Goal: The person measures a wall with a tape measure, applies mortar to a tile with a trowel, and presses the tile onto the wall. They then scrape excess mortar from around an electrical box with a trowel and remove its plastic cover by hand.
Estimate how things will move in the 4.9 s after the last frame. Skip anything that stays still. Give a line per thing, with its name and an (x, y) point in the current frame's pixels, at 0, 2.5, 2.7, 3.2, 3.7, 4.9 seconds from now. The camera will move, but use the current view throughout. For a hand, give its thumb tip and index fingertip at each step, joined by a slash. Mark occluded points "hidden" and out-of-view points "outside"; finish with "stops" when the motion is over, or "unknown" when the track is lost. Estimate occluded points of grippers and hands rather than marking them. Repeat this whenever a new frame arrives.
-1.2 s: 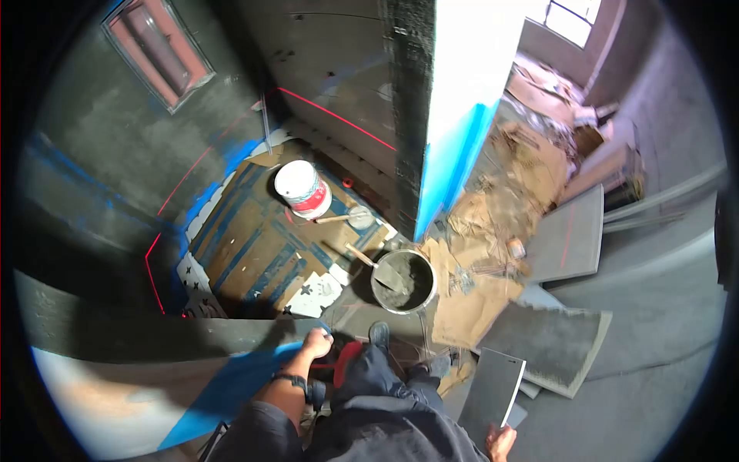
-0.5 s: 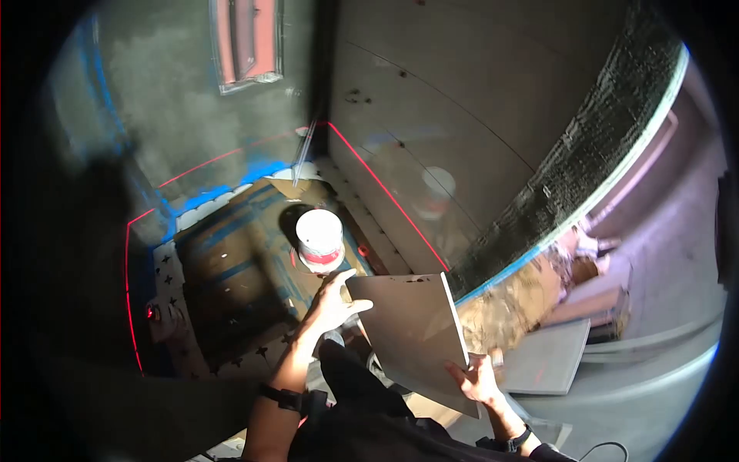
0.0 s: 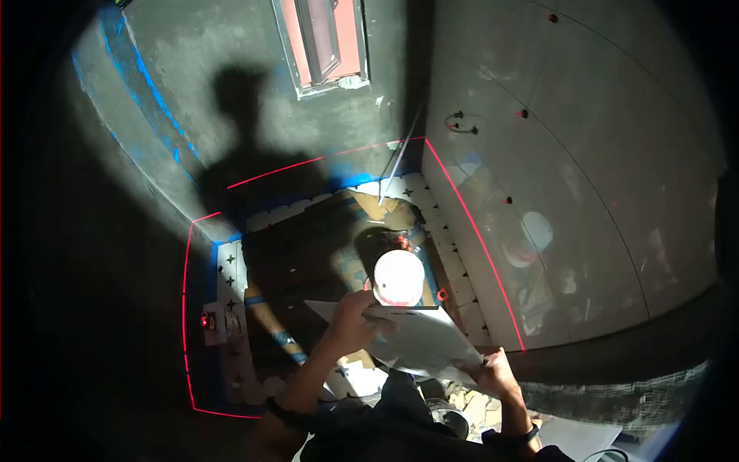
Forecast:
large white tile: (410, 338) (370, 168) (366, 170) (375, 167) (359, 181) (387, 157)
long measuring tape: (398, 159) (447, 193) (412, 187) stops
left hand: (396, 331)/(379, 307) (354, 160)/(353, 161) (354, 165)/(354, 164) (362, 169)/(362, 168) (327, 192)/(327, 191) (375, 171)/(374, 171)
right hand: (458, 368)/(470, 365) (423, 209)/(423, 211) (412, 202)/(417, 203) (368, 167)/(368, 161) (367, 169)/(368, 167) (406, 147)/(408, 146)

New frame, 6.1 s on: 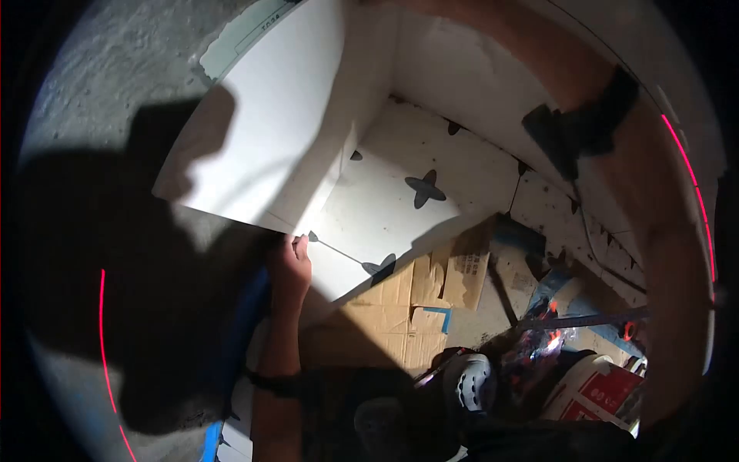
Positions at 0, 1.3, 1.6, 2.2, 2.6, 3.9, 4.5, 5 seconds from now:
large white tile: (283, 127) (290, 103) (285, 103) (281, 110) (286, 112) (305, 119) (266, 120) (252, 133)
right hand: (370, 5)/outside (352, 123)/(380, 91) (346, 160)/(373, 127) (339, 164)/(371, 124) (339, 163)/(370, 124) (347, 170)/(364, 128) stops

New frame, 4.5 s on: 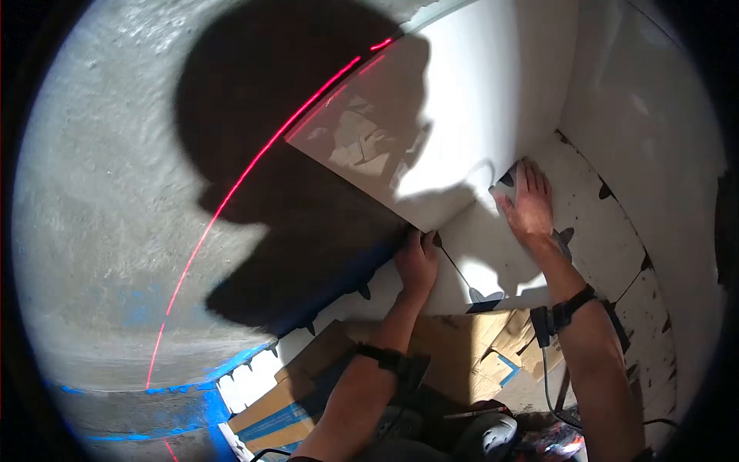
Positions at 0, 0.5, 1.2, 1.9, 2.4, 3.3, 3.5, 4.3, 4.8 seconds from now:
large white tile: (433, 110) (415, 117) (397, 126) (413, 116) (415, 120) (433, 104) (431, 104) (447, 101) (451, 107)
left hand: (432, 236)/(426, 229) (428, 233)/(424, 230) (427, 231)/(423, 226) (427, 232)/(424, 227) (422, 236)/(418, 230) (431, 233)/(425, 230) (430, 232)/(425, 228) (445, 233)/(433, 231) (431, 270)/(420, 249)

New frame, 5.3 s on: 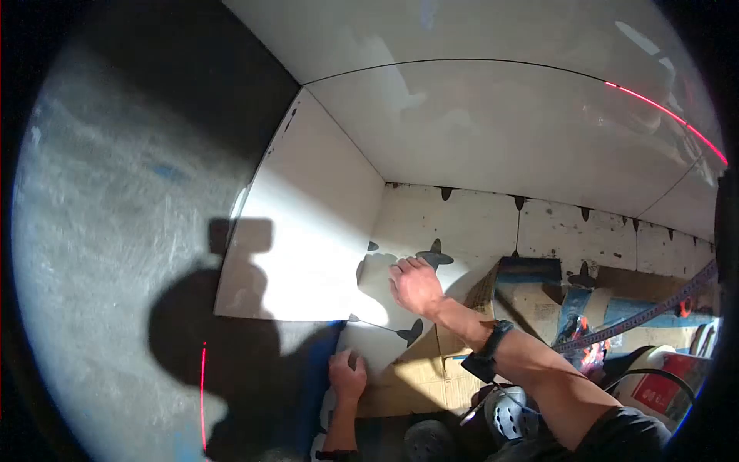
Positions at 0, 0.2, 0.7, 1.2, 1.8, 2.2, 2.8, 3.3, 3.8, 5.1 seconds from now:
left hand: (361, 358)/(352, 350) (361, 355)/(353, 350) (355, 353)/(352, 352) (356, 352)/(352, 350) (355, 351)/(351, 350) (348, 338)/(353, 338) (482, 359)/(493, 355) (473, 362)/(484, 358) (477, 371)/(487, 368) (387, 310)/(392, 312)
right hand: (395, 283)/(397, 274) (425, 286)/(427, 279) (430, 299)/(431, 289) (431, 296)/(432, 287) (442, 261)/(441, 267) (454, 251)/(450, 257) (420, 211)/(414, 217) (389, 201)/(389, 208) (410, 199)/(404, 204) (362, 319)/(358, 329)

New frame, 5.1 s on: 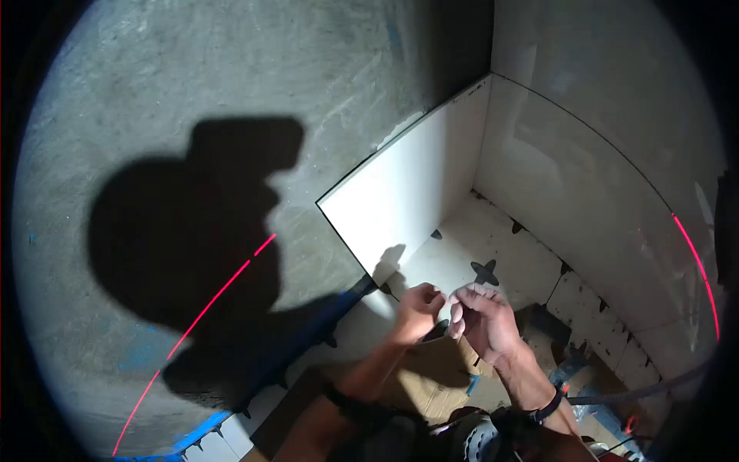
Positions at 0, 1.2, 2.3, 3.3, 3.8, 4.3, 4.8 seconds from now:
large white tile: (410, 185) (410, 185) (411, 187) (425, 198) (438, 197) (443, 225) (565, 456)
left hand: (442, 297)/(443, 301) (390, 329)/(384, 333) (391, 329)/(386, 334) (390, 329)/(384, 334) (392, 305)/(379, 296) (377, 323)/(372, 321) (260, 419)/(272, 428)
right hand: (466, 291)/(456, 299) (473, 322)/(480, 322) (425, 142)/(430, 141) (438, 124)/(444, 154) (459, 104)/(475, 126) (457, 135)/(456, 153) unknown

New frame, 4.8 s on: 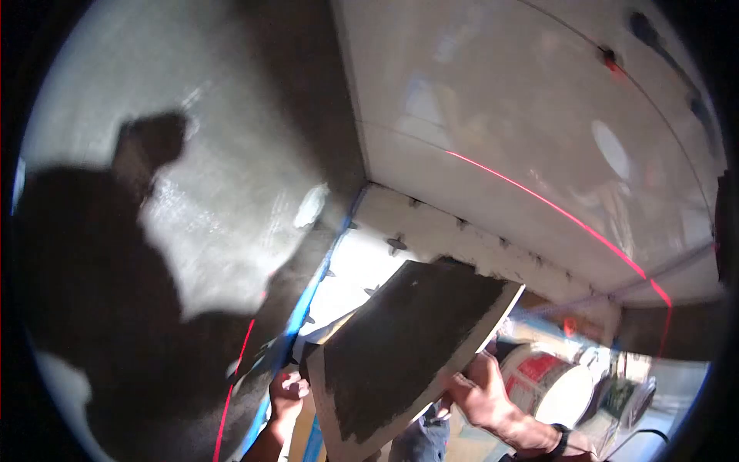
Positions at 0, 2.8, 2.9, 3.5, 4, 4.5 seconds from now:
large white tile: (404, 352) (557, 403) stops
wooden-handled mortar trowel: hidden (643, 429) (637, 435) outside outside (543, 388)
left hand: (295, 375)/(302, 377) outside unknown
right hand: (442, 374)/(437, 382) (632, 446)/(629, 450) unknown

